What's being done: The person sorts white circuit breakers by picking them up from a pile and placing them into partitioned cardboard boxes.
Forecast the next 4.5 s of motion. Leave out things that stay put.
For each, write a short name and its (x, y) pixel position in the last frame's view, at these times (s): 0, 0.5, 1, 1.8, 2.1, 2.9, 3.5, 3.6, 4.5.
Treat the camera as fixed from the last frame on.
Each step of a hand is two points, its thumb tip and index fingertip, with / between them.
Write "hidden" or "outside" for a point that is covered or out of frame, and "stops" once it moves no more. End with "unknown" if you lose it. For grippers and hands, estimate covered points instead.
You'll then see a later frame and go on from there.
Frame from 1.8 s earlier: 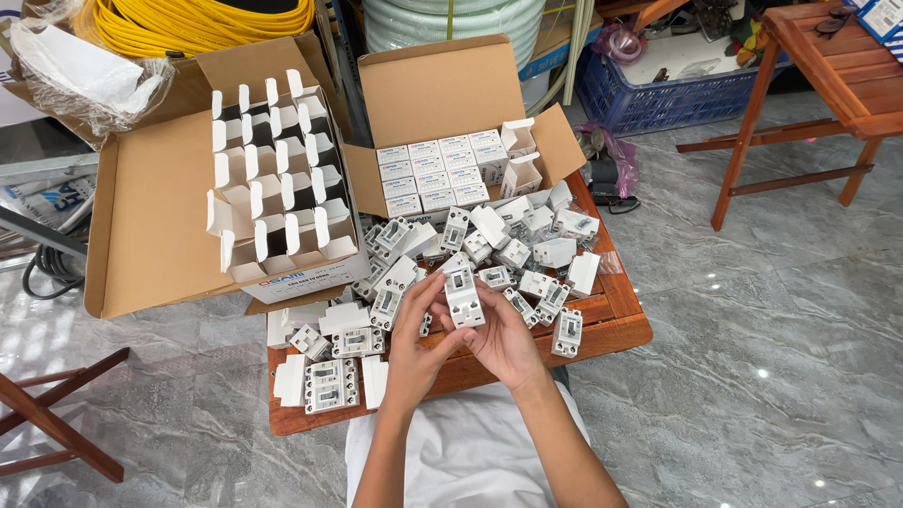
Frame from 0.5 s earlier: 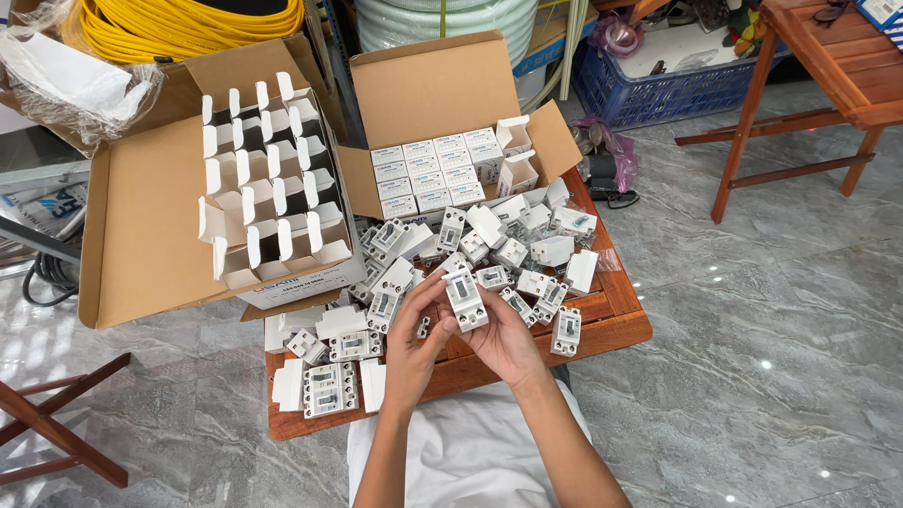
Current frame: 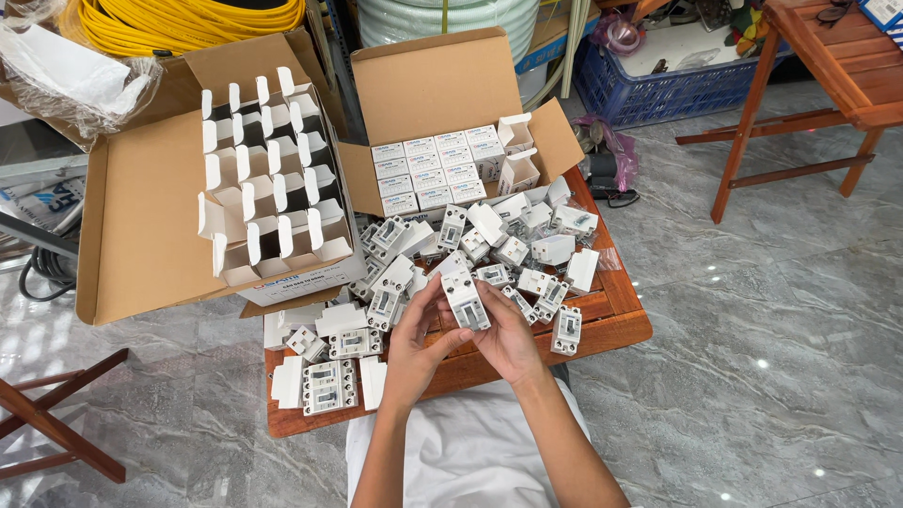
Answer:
white circuit breaker: (464, 301) (465, 304) (458, 305) (458, 295) (522, 280) (572, 281) (482, 312) (440, 330) (453, 313)
small white product box: (518, 174) (518, 174) (518, 174) (518, 174) (518, 174) (516, 157) (442, 308) (438, 303) (447, 323)
left hand: (474, 336)/(441, 277) (461, 329)/(447, 284) (449, 323)/(437, 286) (452, 318)/(442, 283) (506, 283)/(513, 248) (510, 149)/(505, 145) (460, 341)/(441, 301) (471, 342)/(442, 307) (474, 342)/(441, 303)
right hand: (477, 285)/(458, 278) (481, 285)/(469, 281) (475, 292)/(459, 274) (458, 309)/(458, 270) (515, 287)/(529, 260) (579, 284)/(583, 262) (489, 325)/(487, 287) (446, 339)/(453, 299) (448, 330)/(456, 301)

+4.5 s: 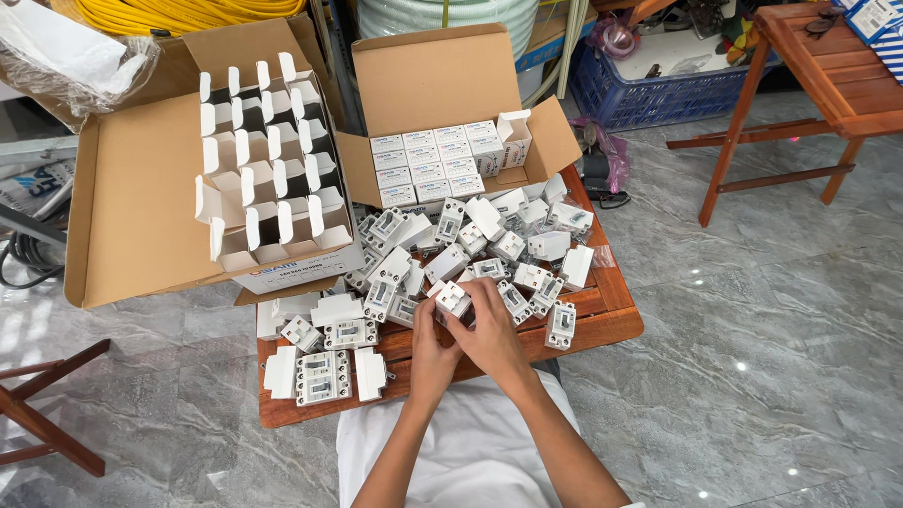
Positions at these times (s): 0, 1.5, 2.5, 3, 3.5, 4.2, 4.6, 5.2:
small clear plastic packet: (602, 257) (602, 257) (600, 259) (604, 261) (554, 285) (476, 323) hidden hidden
left hand: (473, 329)/(440, 291) (471, 333)/(440, 294) (474, 329)/(440, 298) (475, 329)/(441, 297) (474, 328)/(437, 295) (480, 334)/(432, 294) (466, 320)/(452, 309) (467, 330)/(437, 298)
right hand: (448, 316)/(456, 288) (451, 319)/(456, 306) (592, 263)/(596, 260) (618, 255)/(618, 253) (473, 318)/(469, 318) (485, 321)/(462, 314) (474, 322)/(477, 295) (453, 318)/(448, 308)

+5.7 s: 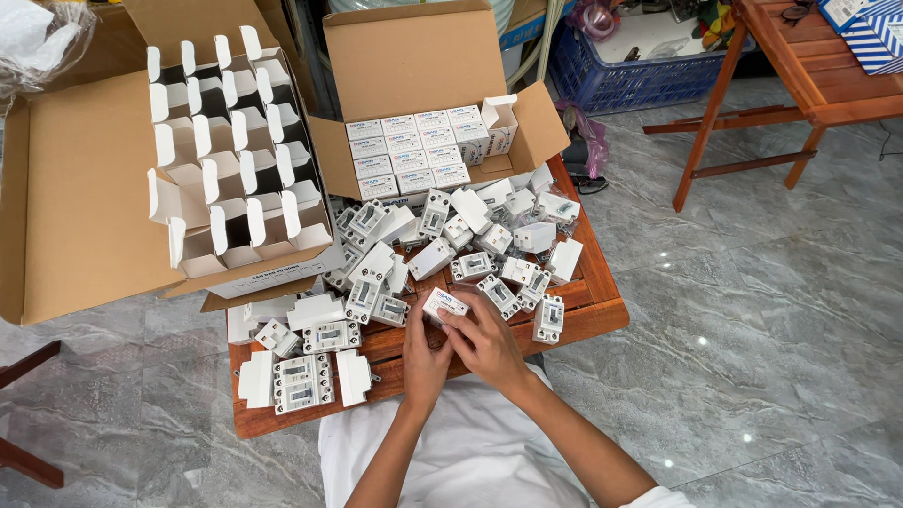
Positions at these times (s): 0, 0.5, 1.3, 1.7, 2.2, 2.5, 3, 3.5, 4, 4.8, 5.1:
small white product box: (444, 308) (459, 320) (480, 157) (479, 155) (480, 154) (484, 163) stops
white circuit breaker: (547, 319) (547, 319) (547, 319) (547, 319) (547, 319) (547, 319) (553, 326) (573, 306) (436, 311) (428, 306) (429, 310)
left hand: (454, 329)/(426, 292) (456, 336)/(440, 307) (456, 171)/(441, 147) (459, 170)/(443, 145) (456, 170)/(438, 143) (457, 171)/(435, 148) (484, 293)/(475, 267) (485, 349)/(488, 327) (424, 325)/(427, 301) (413, 322)/(418, 298) (412, 321)/(418, 300)
right hand: (447, 326)/(442, 314) (458, 336)/(456, 306) (483, 165)/(483, 138) (481, 169)/(483, 148) (480, 164)/(482, 152) (495, 178)/(494, 158) (564, 304)/(581, 294) (574, 327)/(588, 317) (441, 352)/(455, 315) (454, 346)/(451, 321) (455, 348)/(452, 322)

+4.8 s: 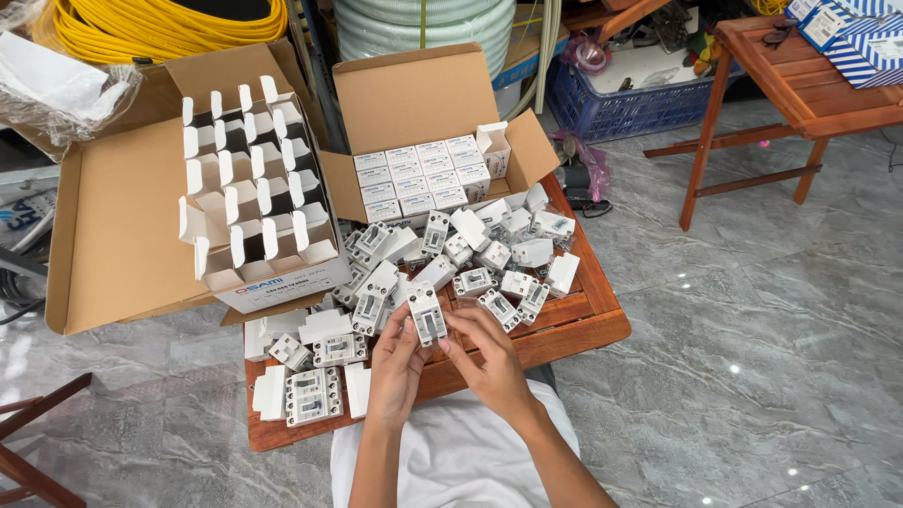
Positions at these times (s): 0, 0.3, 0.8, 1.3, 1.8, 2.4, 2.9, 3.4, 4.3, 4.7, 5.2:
white circuit breaker: (426, 313) (427, 317) (425, 319) (428, 322) (428, 325) (443, 332) (444, 336) (432, 328) (439, 336) (441, 337) (435, 325)
left hand: (410, 324)/(415, 304) (409, 324)/(415, 306) (408, 321)/(421, 312) (411, 326)/(412, 314) (411, 328)/(412, 314) (423, 331)/(433, 307) (426, 335)/(435, 310) (413, 331)/(419, 307) (420, 330)/(431, 310) (419, 333)/(430, 314) (418, 334)/(414, 308)
right hand: (444, 340)/(441, 317) (445, 341)/(441, 317) (448, 340)/(439, 315) (451, 342)/(443, 320) (455, 343)/(445, 324) (444, 354)/(445, 307) (442, 350)/(446, 311) (447, 344)/(441, 309) (440, 362)/(436, 325) (440, 363)/(433, 334) (460, 338)/(453, 310)

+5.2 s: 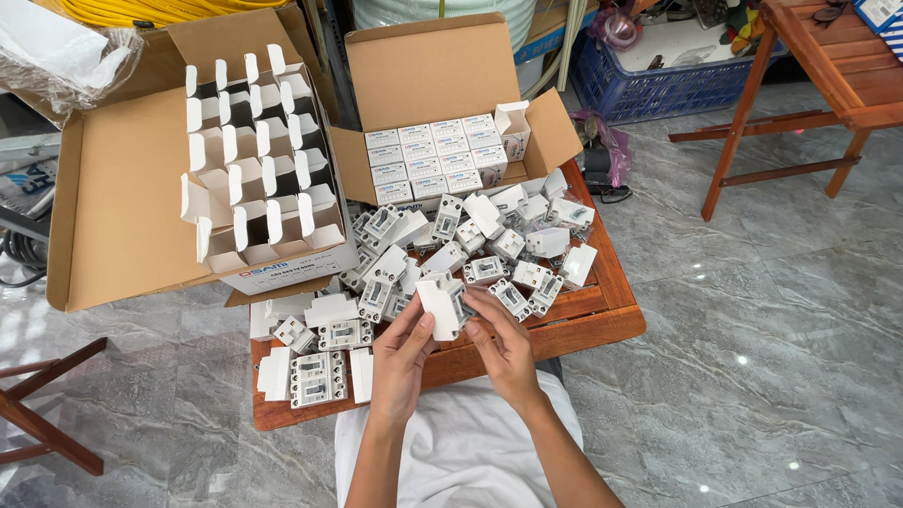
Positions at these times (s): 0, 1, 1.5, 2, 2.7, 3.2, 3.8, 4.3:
white circuit breaker: (444, 306) (453, 307) (454, 306) (460, 303) (463, 306) (460, 304) (468, 304) (469, 307)
left hand: (427, 317)/(424, 290) (434, 327)/(429, 293) (442, 332)/(428, 290) (452, 340)/(439, 295) (467, 347)/(448, 292) (465, 345)/(443, 291) (464, 342)/(453, 301) (468, 342)/(445, 291)
right hand: (470, 323)/(464, 295) (471, 328)/(474, 300) (476, 324)/(478, 293) (485, 319)/(484, 293) (486, 320)/(478, 287) (482, 323)/(474, 285) (481, 322)/(474, 284) (477, 326)/(468, 291)

